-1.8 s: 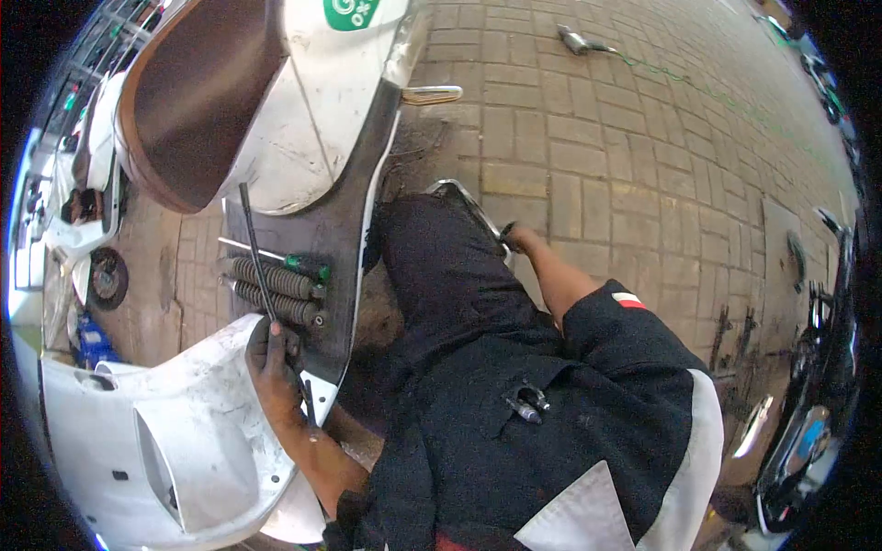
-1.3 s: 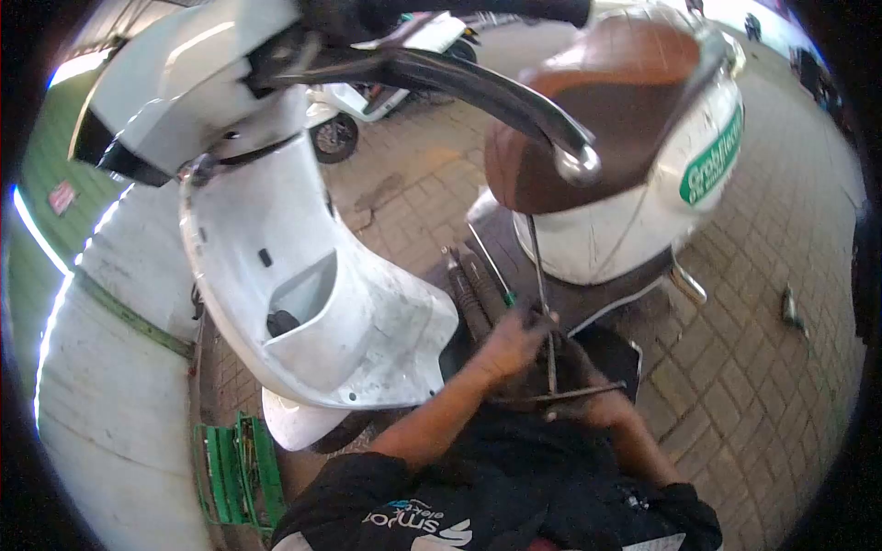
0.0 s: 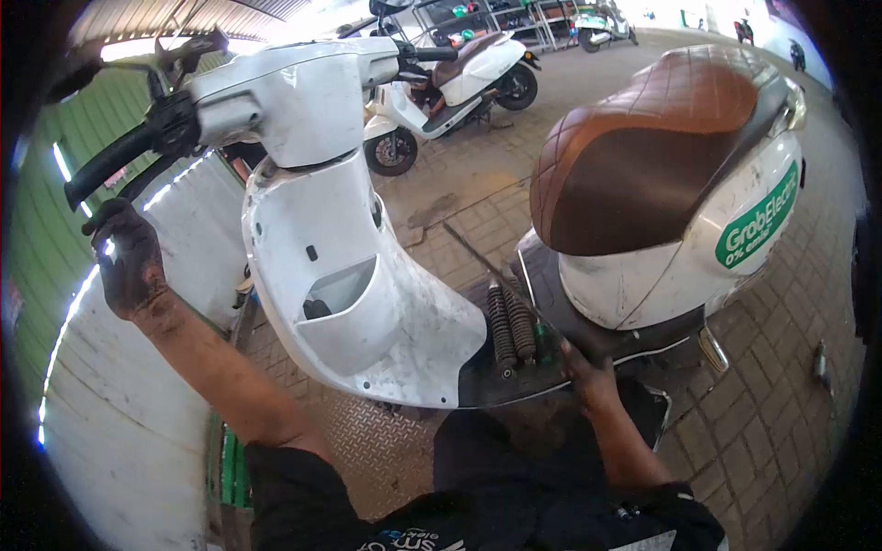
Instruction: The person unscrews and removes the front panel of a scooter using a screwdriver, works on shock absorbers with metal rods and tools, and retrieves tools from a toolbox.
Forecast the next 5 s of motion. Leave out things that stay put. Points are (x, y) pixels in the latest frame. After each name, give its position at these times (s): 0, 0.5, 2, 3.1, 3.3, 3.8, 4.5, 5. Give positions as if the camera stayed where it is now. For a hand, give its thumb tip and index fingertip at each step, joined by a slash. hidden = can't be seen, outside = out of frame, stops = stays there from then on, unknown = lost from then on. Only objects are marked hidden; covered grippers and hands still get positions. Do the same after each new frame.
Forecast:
T-handle socket wrench: (517, 296) (442, 193) (391, 168) (382, 167) (384, 167) (383, 166) (376, 173) (387, 175)
white scooter handlebar assembly: (296, 96) (243, 103) (170, 80) (173, 82) (174, 82) (173, 79) (197, 103) (265, 126)
left hand: (90, 238)/(92, 216) (104, 215)/(106, 192) (53, 177)/(63, 142) (55, 171)/(65, 139) (53, 173)/(64, 137) (49, 174)/(61, 138) (42, 175)/(55, 140) (90, 156)/(85, 142)
right hand: (561, 345)/(564, 335) (484, 232)/(472, 237) (417, 186)/(413, 192) (415, 185)/(403, 186) (416, 184)/(405, 187) (414, 183)/(402, 193) (414, 215)/(411, 195) (429, 199)/(416, 201)

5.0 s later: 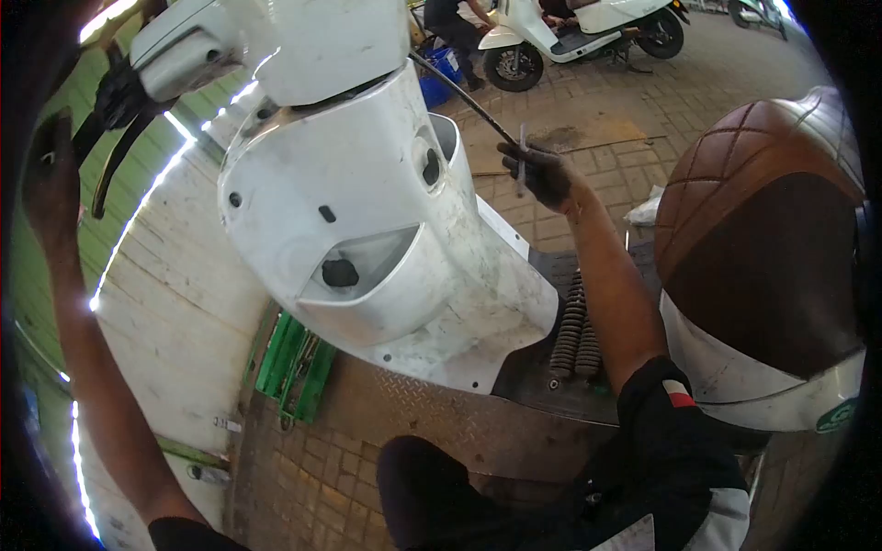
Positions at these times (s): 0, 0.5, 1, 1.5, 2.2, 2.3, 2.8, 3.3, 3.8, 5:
T-handle socket wrench: (471, 105) (486, 100) (490, 101) (492, 104) (488, 104) (494, 102) (499, 98) (496, 98) (495, 96) (467, 90)
white scooter handlebar assembly: (310, 34) (316, 1) stops
left hand: (65, 151)/(61, 137) (517, 116)/(506, 130) (506, 114)/(499, 121) (507, 111)/(503, 120) (501, 109)/(502, 119) (503, 106)/(506, 117) (507, 103)/(505, 114) (506, 101)/(501, 115) (502, 101)/(504, 110) (501, 101)/(509, 113)
right hand: (523, 148)/(508, 146) (527, 142)/(529, 140) (538, 143)/(532, 143) (541, 144)/(528, 142) (529, 152)/(529, 145) (546, 149)/(535, 150) (542, 149)/(535, 146) (545, 148)/(535, 146) (551, 149)/(542, 149) (534, 152)/(529, 135)

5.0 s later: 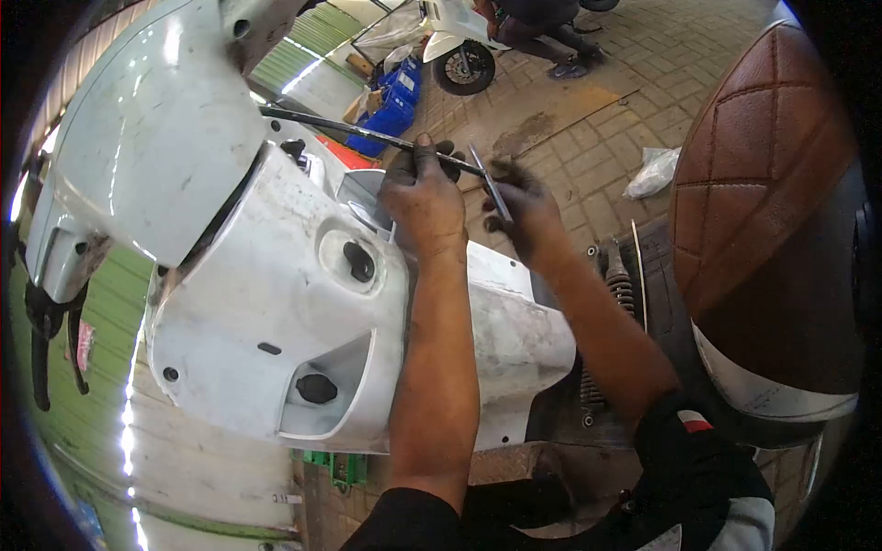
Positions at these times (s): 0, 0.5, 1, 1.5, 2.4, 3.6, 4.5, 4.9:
T-handle socket wrench: (379, 136) (380, 133) (375, 132) (380, 134) (387, 135) (419, 168) (437, 145) (442, 147)
left hand: (424, 134)/(442, 144) (430, 132)/(447, 142) (428, 134)/(448, 136) (425, 132)/(441, 134) (424, 132)/(440, 129) (414, 154)/(421, 154) (433, 145)/(442, 148) (427, 143)/(438, 146)
right hand: (489, 183)/(477, 162) (491, 169)/(484, 154) (483, 178)/(479, 159) (484, 180)/(483, 163) (497, 171)/(494, 149) (361, 134)/(358, 118) (331, 135)/(314, 121) (314, 112)/(307, 95)

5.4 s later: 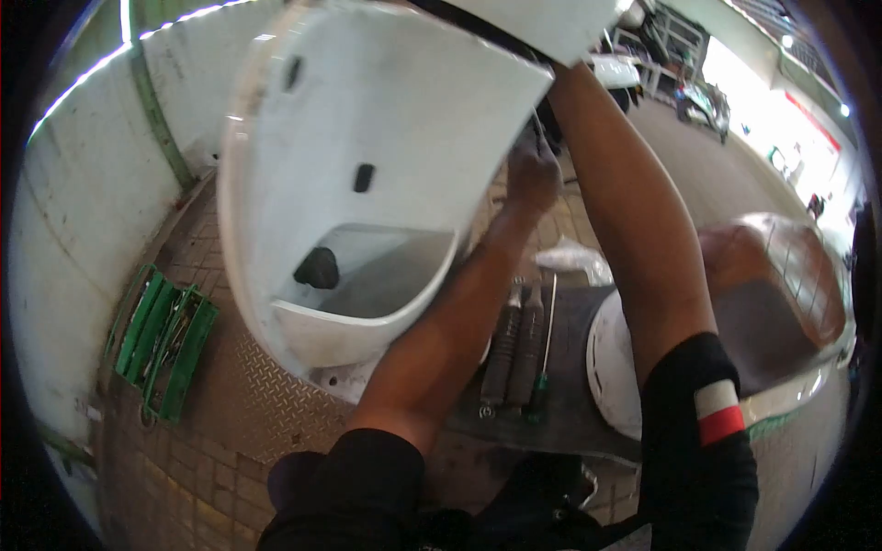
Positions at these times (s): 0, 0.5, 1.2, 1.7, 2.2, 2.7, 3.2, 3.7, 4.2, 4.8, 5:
T-handle socket wrench: (537, 131) (547, 312) (461, 383) (456, 378) (457, 375) (475, 368) (485, 376) (528, 357) (536, 378) (551, 439) (625, 532)
left hand: (541, 134)/(542, 128) (537, 351)/(532, 344) (446, 423)/(448, 422) (442, 407)/(442, 403) (435, 401)/(440, 404) (465, 389)/(472, 392) (479, 401)/(480, 400) (514, 384)/(516, 371) (522, 399)/(523, 385) (524, 511)/(531, 486) outside/(579, 544)
right hand: (517, 43)/(526, 42) (619, 126)/(616, 129) (489, 398)/(486, 381) (513, 419)/(506, 393) (525, 414)/(523, 391) (505, 425)/(501, 408) (458, 409)/(459, 397) (457, 412)/(457, 411) (586, 508)/(584, 508) (584, 533)/(583, 526) outside/(589, 541)

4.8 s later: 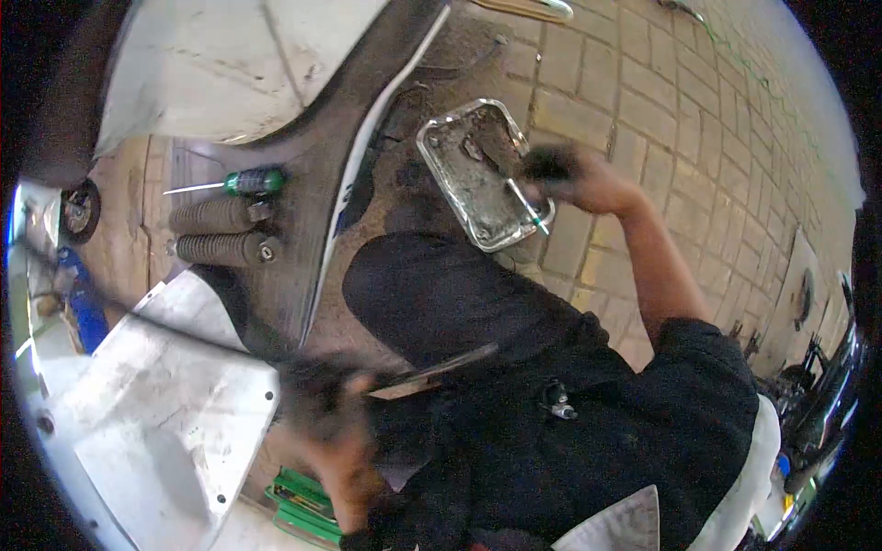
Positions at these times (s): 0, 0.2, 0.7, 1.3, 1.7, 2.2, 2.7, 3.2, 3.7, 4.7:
T-handle socket wrench: (207, 344) (539, 162) (555, 185) (459, 161) hidden hidden hidden hidden hidden hidden
left hand: (361, 372)/(316, 349) (523, 311)/(512, 264) (297, 369)/(290, 355) (315, 409)/(309, 396) (284, 466)/(271, 450) unknown
right hand: (529, 192)/(522, 177) (535, 313)/(507, 260) (571, 197)/(571, 187) (495, 194)/(495, 181) (231, 306)/(211, 259) (217, 264)/(183, 236) outside/(303, 499) unknown

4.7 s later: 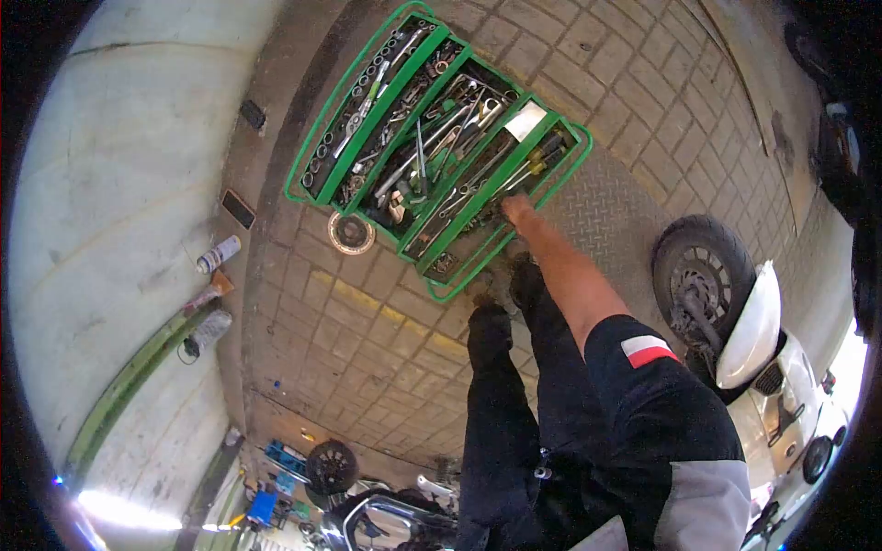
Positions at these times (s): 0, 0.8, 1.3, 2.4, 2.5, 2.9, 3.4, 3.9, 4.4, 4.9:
silver spanner: hidden hidden (527, 203) outside outside outside (735, 540) outside outside outside
left hand: (451, 474)/(445, 469) (437, 469)/(431, 465) (437, 464)/(429, 454) outside/(703, 530) outside/(707, 544) outside (751, 529)/(761, 492) (745, 545)/(754, 516) outside/(752, 523) (739, 543)/(752, 509)
right hand: (505, 213)/(503, 207) (506, 186)/(505, 191) (514, 222)/(524, 213) outside outside outside outside outside outside outside

